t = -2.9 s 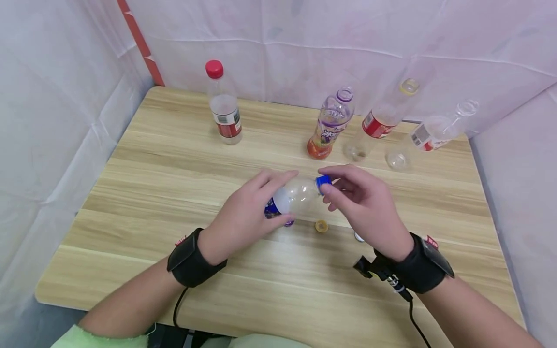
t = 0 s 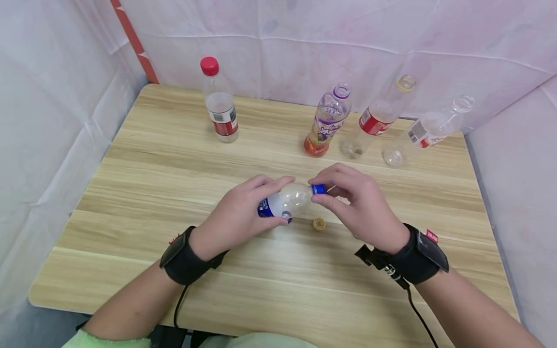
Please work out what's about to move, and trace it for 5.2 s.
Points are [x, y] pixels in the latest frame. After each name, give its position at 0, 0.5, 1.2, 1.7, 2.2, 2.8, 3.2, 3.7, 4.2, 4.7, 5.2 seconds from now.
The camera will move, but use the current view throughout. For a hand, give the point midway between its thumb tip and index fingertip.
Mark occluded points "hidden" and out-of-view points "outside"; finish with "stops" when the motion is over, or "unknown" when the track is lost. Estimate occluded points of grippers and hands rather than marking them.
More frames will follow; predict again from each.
right hand: [320, 194] [322, 187] [321, 196] [324, 181] [319, 195] [320, 183] [319, 198] [321, 184] [320, 196] [321, 192] [318, 191]

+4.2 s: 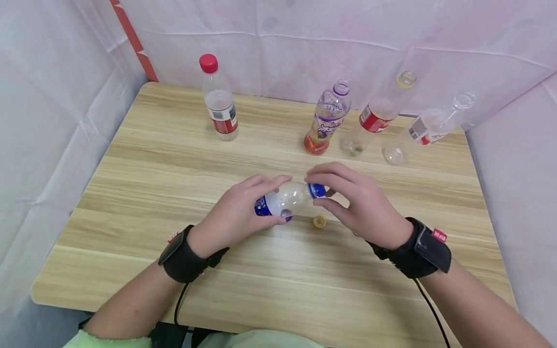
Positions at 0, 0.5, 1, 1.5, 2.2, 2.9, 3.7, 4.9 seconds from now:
clear plastic bottle with blue label: [270, 204] [271, 204] [270, 203] [270, 203] [270, 177] [278, 107] [271, 112] [271, 112]
blue bottle cap: [319, 190] [320, 187] [321, 187] [320, 186] [335, 174] [339, 183] [325, 195] [253, 213]
left hand: [297, 201] [298, 201] [297, 201] [298, 199] [296, 173] [293, 88] [280, 87] [240, 108]
right hand: [320, 194] [321, 190] [318, 189] [319, 192] [336, 177] [343, 188] [328, 196] [255, 217]

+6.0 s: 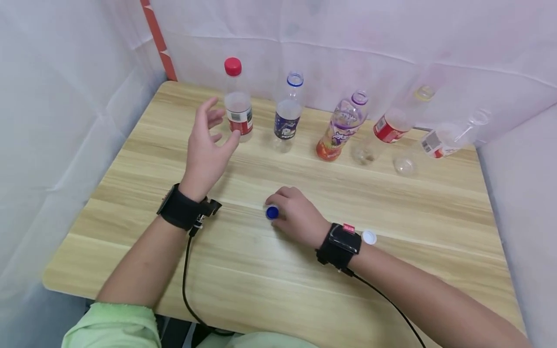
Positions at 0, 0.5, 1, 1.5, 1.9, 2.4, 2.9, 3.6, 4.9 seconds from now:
clear plastic bottle with red and white label: [238, 106] [238, 106] [240, 106] [234, 101] [245, 114] [288, 179] [298, 207] [297, 208] [295, 201]
red bottle cap: [232, 67] [232, 67] [234, 65] [227, 56] [266, 67] [348, 171] [362, 199] [361, 203] [358, 197]
left hand: [236, 111] [235, 106] [251, 104] [246, 100] [259, 116] [297, 179] [307, 207] [304, 212] [302, 204]
right hand: [277, 215] [311, 221] [350, 234] [368, 225] [383, 197] [373, 181] [360, 205] [362, 196] [356, 197]

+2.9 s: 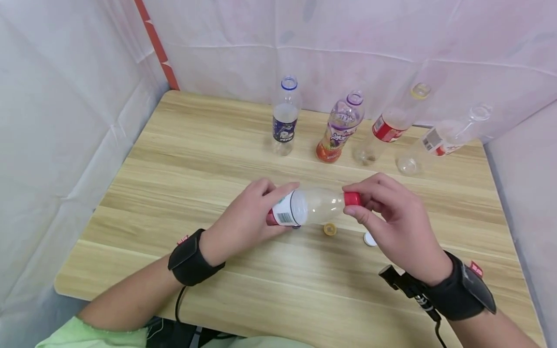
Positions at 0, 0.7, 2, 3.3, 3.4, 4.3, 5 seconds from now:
right hand: [355, 206] [356, 197] [351, 198] [351, 200] [351, 202] [351, 197] [350, 195]

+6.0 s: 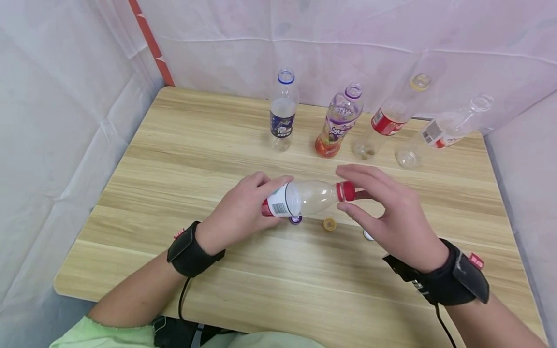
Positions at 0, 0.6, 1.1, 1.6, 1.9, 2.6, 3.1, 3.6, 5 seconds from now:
clear plastic bottle with red and white label: [288, 199] [288, 200] [288, 200] [287, 200] [289, 200] [280, 190] [239, 126] [237, 106] [236, 113]
red bottle cap: [348, 190] [347, 194] [349, 190] [349, 195] [350, 191] [351, 183] [352, 190] [341, 203] [267, 187]
left hand: [296, 202] [297, 202] [297, 202] [296, 202] [297, 203] [290, 193] [253, 131] [250, 106] [223, 97]
right hand: [350, 192] [349, 199] [349, 189] [349, 201] [351, 188] [354, 189] [355, 196] [350, 211] [268, 194]

